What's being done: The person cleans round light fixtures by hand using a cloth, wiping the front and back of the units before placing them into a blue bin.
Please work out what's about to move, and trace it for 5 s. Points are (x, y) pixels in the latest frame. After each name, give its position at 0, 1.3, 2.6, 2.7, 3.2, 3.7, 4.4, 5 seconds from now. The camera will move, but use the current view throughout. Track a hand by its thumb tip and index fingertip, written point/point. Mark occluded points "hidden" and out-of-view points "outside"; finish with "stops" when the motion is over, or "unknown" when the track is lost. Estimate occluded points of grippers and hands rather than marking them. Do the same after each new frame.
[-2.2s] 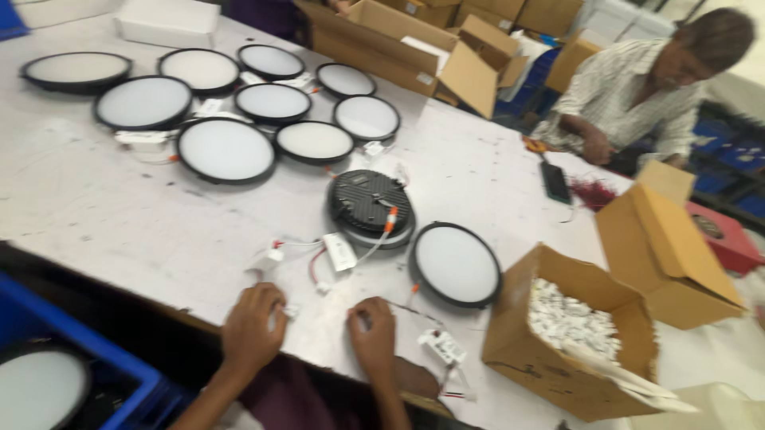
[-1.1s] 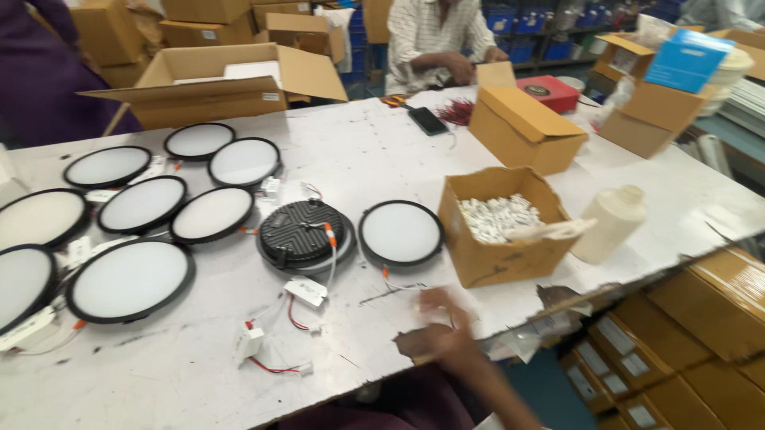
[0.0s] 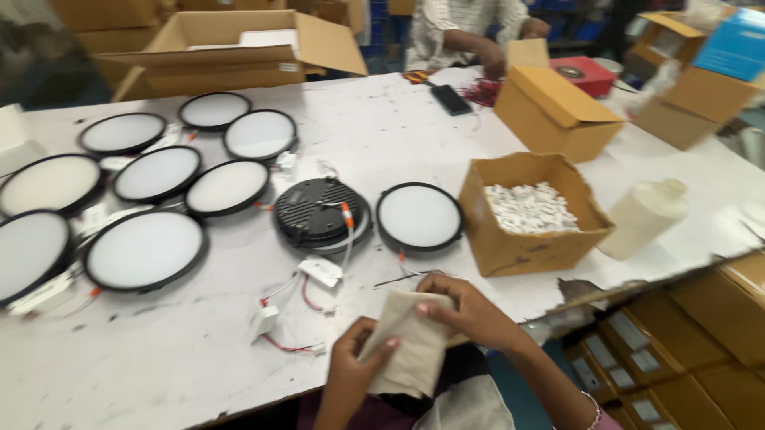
beige cleaning cloth: (409, 342) (357, 322) (346, 324) (347, 323) (348, 318) (350, 315) (352, 322) (348, 324)
translucent white plastic bottle: (643, 217) (604, 243) (403, 258) (403, 260) (539, 209) (658, 218) (634, 225) (634, 225)
left hand: (391, 342)/(382, 327) (326, 311)/(351, 299) (306, 309)/(345, 297) (306, 309)/(345, 297) (309, 307)/(343, 295) (312, 306)/(340, 292) (315, 310)/(339, 296) (318, 313)/(338, 299)
right hand: (432, 304)/(434, 293) (559, 291)/(636, 242) (418, 278)/(368, 264) (416, 287)/(375, 257) (530, 243)/(546, 208) (640, 218)/(683, 205) (493, 414)/(496, 394) (487, 379)/(479, 380)

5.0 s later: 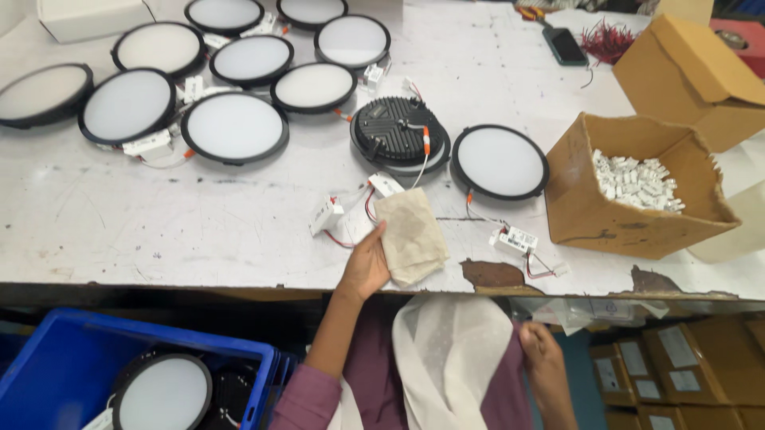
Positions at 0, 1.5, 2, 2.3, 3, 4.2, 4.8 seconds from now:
beige cleaning cloth: (411, 236) (428, 221) (477, 233) (457, 214) (378, 227) (437, 224) (443, 212)
round black-rimmed LED panel light: (397, 130) (402, 136) (391, 155) (411, 224) (420, 230) stops
left hand: (382, 223)/(402, 216) (383, 162)/(384, 132) (371, 102)/(380, 115) (371, 196)/(382, 201) (361, 206)/(393, 203) (365, 203)/(389, 201) (366, 201)/(391, 199)
right hand: (521, 333)/(512, 332) (461, 211)/(439, 202) (509, 224)/(486, 215) (457, 225)/(468, 201) (385, 246)/(391, 213) (443, 236)/(451, 205) (451, 218)/(460, 191)

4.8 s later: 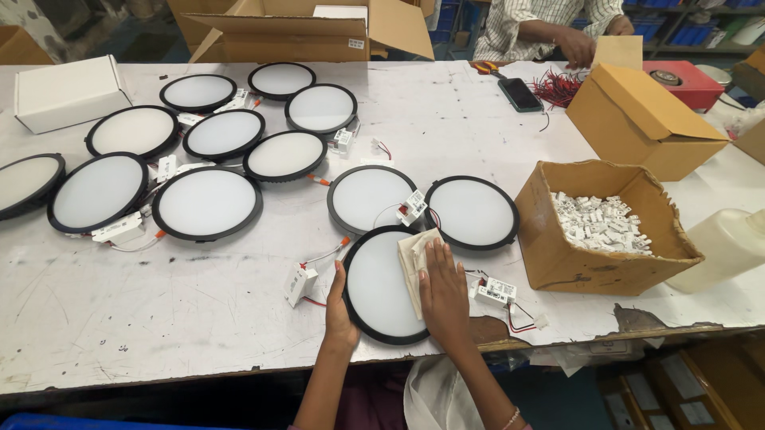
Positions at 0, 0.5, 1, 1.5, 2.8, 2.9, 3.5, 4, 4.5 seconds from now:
beige cleaning cloth: (416, 269) (410, 288) (411, 287) stops
right hand: (425, 274)/(431, 245) (418, 300)/(427, 268) stops

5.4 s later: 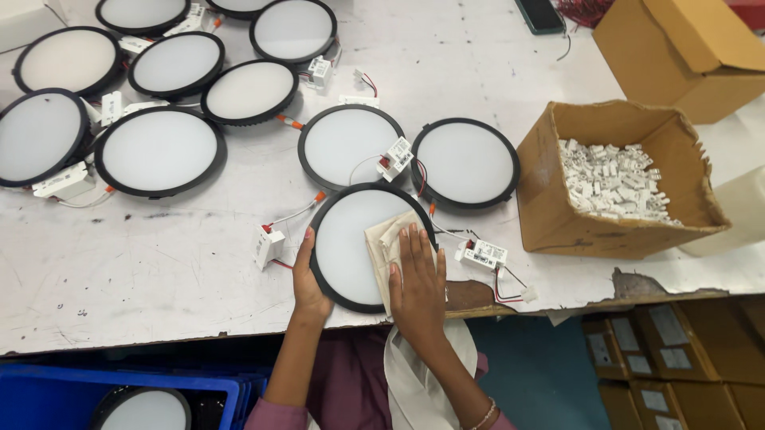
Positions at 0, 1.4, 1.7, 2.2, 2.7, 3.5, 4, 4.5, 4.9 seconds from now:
beige cleaning cloth: (387, 253) (316, 216) (394, 248) (369, 206) (305, 239) (352, 209) (438, 234) (464, 289) (284, 277)
round black-rimmed LED panel light: (372, 247) (377, 241) (373, 246) (374, 250) (378, 247) (374, 252) (381, 240) (329, 278) (327, 287)
left hand: (308, 231)/(331, 219) (300, 234)/(327, 214) (298, 232)/(337, 220) (305, 236)/(329, 220) (288, 242)/(330, 221) (308, 237)/(326, 220) (291, 237)/(330, 216) (291, 225)/(318, 217) (296, 228)/(318, 218)
right hand: (394, 268)/(405, 232) (330, 230)/(329, 192) (389, 259)/(400, 222) (368, 209)/(374, 177) (322, 252)/(321, 212) (354, 217)/(365, 180) (448, 226)/(444, 213) (478, 273)/(448, 247) (273, 295)/(287, 245)

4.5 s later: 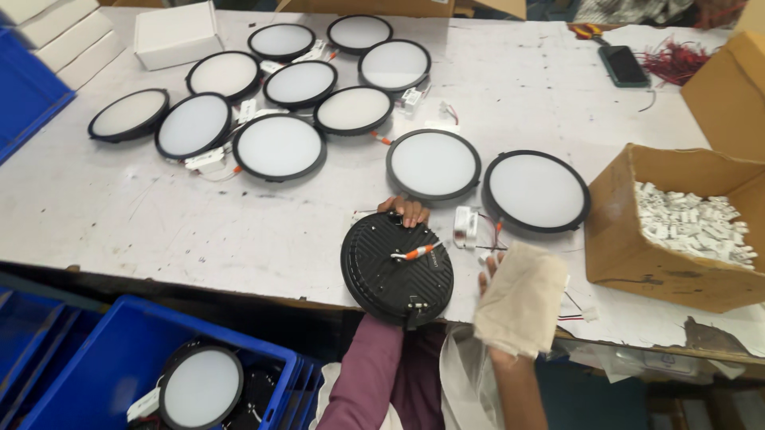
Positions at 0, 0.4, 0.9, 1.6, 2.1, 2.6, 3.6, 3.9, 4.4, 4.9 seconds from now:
beige cleaning cloth: (522, 299) (368, 251) (437, 310) (424, 231) (440, 237) (398, 300) (464, 286) (422, 331) (526, 229) (450, 217)
round black-rimmed LED panel light: (397, 268) (396, 272) (401, 274) (400, 273) (401, 280) (401, 271) (396, 278) (401, 279) (419, 213) (176, 137)
left hand: (372, 216)/(398, 213) (379, 217)/(400, 211) (385, 221)/(396, 211) (395, 209)/(398, 192) (390, 202)/(395, 201) (389, 204)/(393, 208) (384, 209)/(386, 206) (383, 211)/(390, 210) (339, 146)/(361, 137) (53, 134)/(102, 120)
right hand: (539, 284)/(511, 258) (357, 264)/(374, 226) (461, 310)/(444, 303) (412, 246)/(415, 224) (423, 244)/(426, 222) (402, 328)/(404, 299) (476, 323)/(476, 306) (433, 360)/(423, 339) (493, 249)/(496, 227) (468, 210)/(463, 190)

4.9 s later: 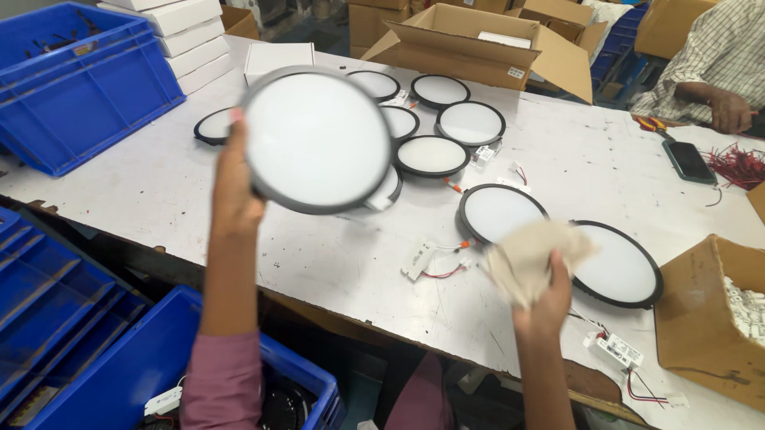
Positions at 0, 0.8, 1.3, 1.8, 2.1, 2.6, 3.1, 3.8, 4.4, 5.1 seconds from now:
beige cleaning cloth: (533, 260) (512, 308) (513, 305) (515, 307) (515, 309) (492, 304) (506, 315) (525, 308) (498, 232) (441, 315)
round black-rimmed LED panel light: (317, 140) (251, 190) (274, 194) (287, 196) stops
round black-rimmed LED panel light: (502, 215) (502, 215) (502, 215) (502, 215) (502, 215) (502, 215) (502, 215) (502, 215) (512, 217) (477, 301)
left hand: (237, 117)/(262, 114) (207, 207)/(221, 215) (273, 229)/(253, 237) outside/(473, 426) outside/(466, 415) (510, 426)/(517, 420) (425, 389)/(418, 384) (396, 381)/(384, 382) (469, 286)/(471, 279) (421, 262)/(446, 275)
right hand: (555, 256)/(548, 237) (513, 305)/(539, 293) (515, 303)/(542, 290) (517, 307)/(542, 293) (515, 308)/(540, 293) (499, 300)/(509, 291) (512, 311)/(525, 300) (535, 301)/(542, 291) (516, 252)/(511, 226) (441, 348)/(459, 311)

